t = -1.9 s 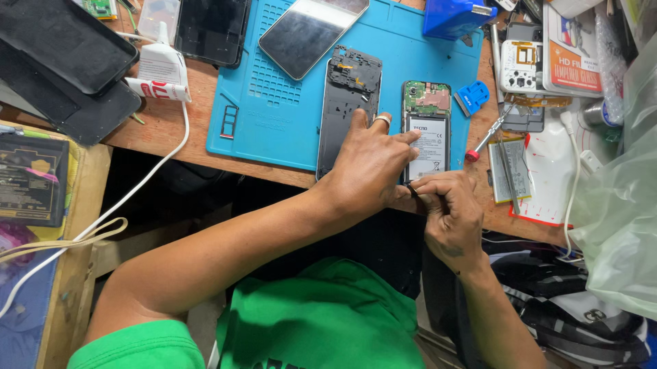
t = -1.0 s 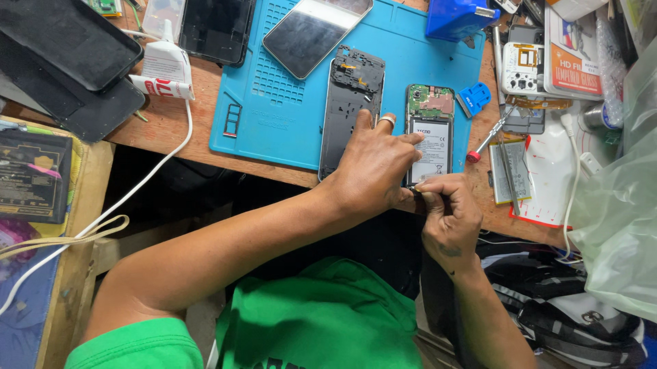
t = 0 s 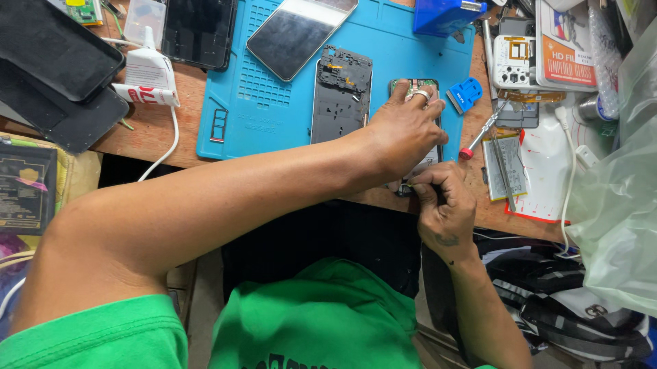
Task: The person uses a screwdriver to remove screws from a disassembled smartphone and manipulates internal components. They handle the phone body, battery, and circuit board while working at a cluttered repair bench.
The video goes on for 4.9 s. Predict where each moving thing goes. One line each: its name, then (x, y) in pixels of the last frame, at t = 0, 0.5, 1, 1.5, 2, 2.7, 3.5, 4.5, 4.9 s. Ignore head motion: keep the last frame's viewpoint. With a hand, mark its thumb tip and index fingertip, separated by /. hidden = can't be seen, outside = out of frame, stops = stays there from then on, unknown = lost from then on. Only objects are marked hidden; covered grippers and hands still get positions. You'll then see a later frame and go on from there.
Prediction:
left hand: (395, 181)/(438, 144) (390, 186)/(435, 146) (395, 182)/(434, 146) (395, 178)/(435, 145) (414, 156)/(434, 144) (415, 152)/(432, 143) (415, 151)/(429, 145) (410, 167)/(426, 146) (414, 176)/(426, 144)
right hand: (413, 179)/(419, 182) (413, 180)/(416, 185) (414, 181)/(417, 185) (414, 183)/(415, 187) (416, 185)/(417, 188) (421, 185)/(421, 188) (423, 188)/(421, 191) (426, 185)/(425, 177) (403, 206)/(411, 182)

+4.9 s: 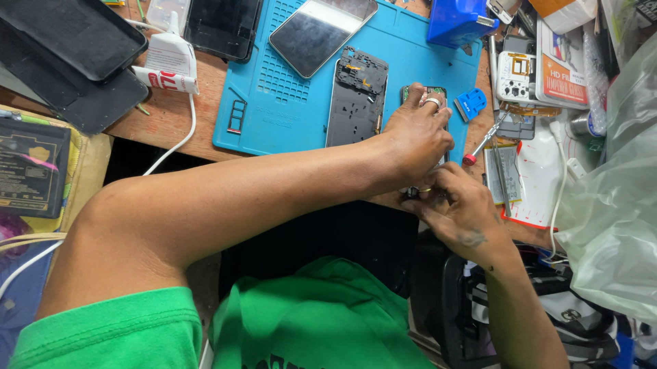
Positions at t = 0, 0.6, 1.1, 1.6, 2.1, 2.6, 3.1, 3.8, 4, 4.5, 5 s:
left hand: (420, 180)/(433, 149) (417, 169)/(432, 147) (421, 166)/(435, 148) (425, 168)/(432, 149) (425, 169)/(433, 148) (424, 174)/(430, 149) (426, 174)/(430, 149) (427, 178)/(429, 149) (424, 169)/(427, 145) (422, 147)/(444, 139) (425, 161)/(432, 155)
right hand: (411, 207)/(420, 185) (437, 192)/(418, 177) (429, 193)/(425, 183) (425, 197)/(423, 189) (434, 197)/(423, 189) (436, 201)/(425, 190) (438, 207)/(426, 191) (435, 203)/(425, 192) (433, 197)/(424, 189) (437, 200)/(429, 192) (431, 202)/(426, 190)

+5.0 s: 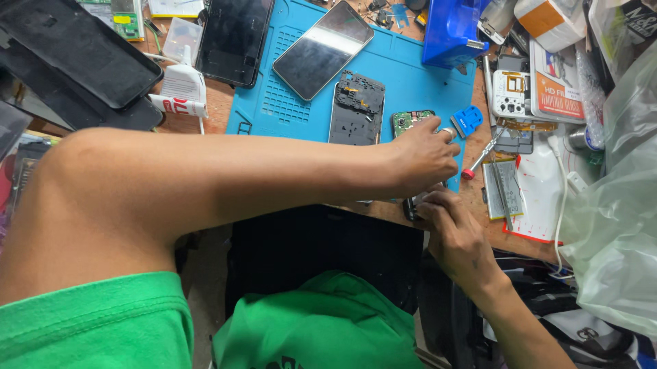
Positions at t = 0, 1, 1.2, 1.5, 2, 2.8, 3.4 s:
left hand: (425, 179)/(431, 173) (424, 175)/(434, 162) (421, 173)/(436, 163) (425, 173)/(436, 164) (425, 173)/(438, 162) (425, 169)/(437, 162) (421, 171)/(424, 164)
right hand: (431, 219)/(424, 207) (428, 213)/(423, 202) (429, 212)/(425, 203) (431, 213)/(425, 203) (434, 211)/(426, 205) (438, 216)/(430, 208) (497, 230)/(495, 225)

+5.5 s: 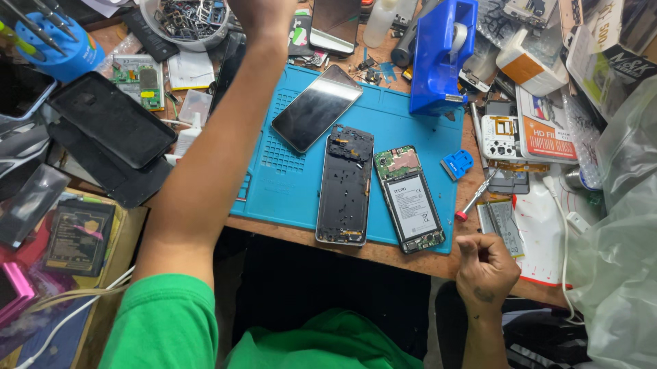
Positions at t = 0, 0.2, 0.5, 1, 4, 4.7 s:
opened Tecno phone with exposed battery: (409, 199) (409, 199) (409, 199) (410, 200) (415, 200) (417, 218)
right hand: (462, 236)/(464, 243) (454, 234)/(460, 239) (457, 235)/(463, 229) (423, 259)/(449, 234) (404, 251)/(454, 225) (414, 275)/(469, 243)

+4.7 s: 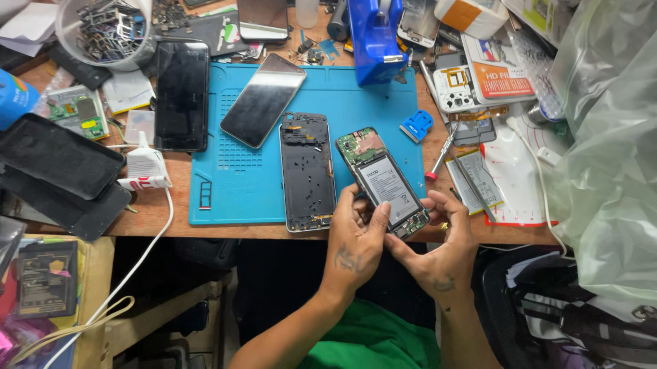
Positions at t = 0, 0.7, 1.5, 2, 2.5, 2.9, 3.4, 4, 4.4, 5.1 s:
opened Tecno phone with exposed battery: (382, 182) (375, 172) (366, 182) (374, 169) (378, 167) (373, 171) (376, 175) (374, 178) (375, 178) (387, 176)
metal tweezers: (474, 188) (474, 188) (469, 178) (512, 210) (461, 226) (492, 187) (468, 171) (454, 169) (435, 173) (435, 173)
left hand: (387, 205)/(380, 186) (376, 198)/(371, 179) (385, 207)/(366, 189) (380, 197)/(373, 181) (376, 193)/(376, 180) (379, 194)/(372, 183) (381, 197)/(374, 181) (381, 197)/(374, 183) (381, 197)/(375, 182) (373, 200)/(374, 175)
right hand: (385, 237)/(432, 195) (412, 226)/(428, 194) (473, 195)/(482, 182) (480, 207)/(497, 206) (439, 228)/(454, 217) (480, 197)/(494, 180) (466, 186)/(483, 162) (451, 185)/(466, 163) (451, 163)/(471, 139) (408, 191)/(405, 165)

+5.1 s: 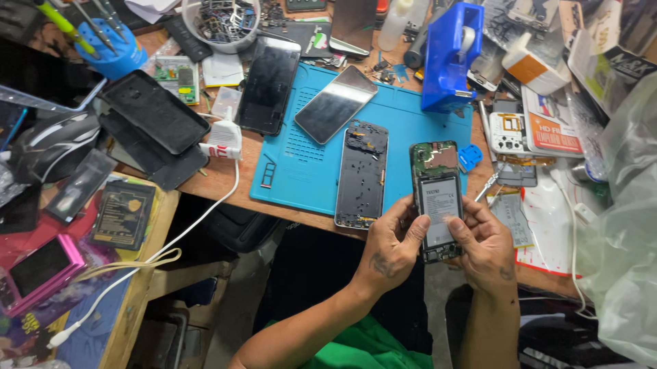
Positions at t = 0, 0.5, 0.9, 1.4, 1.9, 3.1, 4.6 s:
opened Tecno phone with exposed battery: (438, 201) (455, 197) (456, 201) (459, 214) (454, 219) (450, 211) (426, 201)
left hand: (428, 218)/(430, 197) (419, 213)/(424, 212) (423, 221)/(430, 219) (426, 243)/(433, 222) (428, 255)/(432, 229) (430, 248)/(430, 224) (432, 227)/(424, 216)
right hand: (454, 219)/(453, 196) (460, 221)/(458, 200) (464, 225)/(457, 208) (477, 235)/(463, 221) (473, 240)/(460, 224) (470, 236)/(462, 205) (468, 228)/(473, 213)

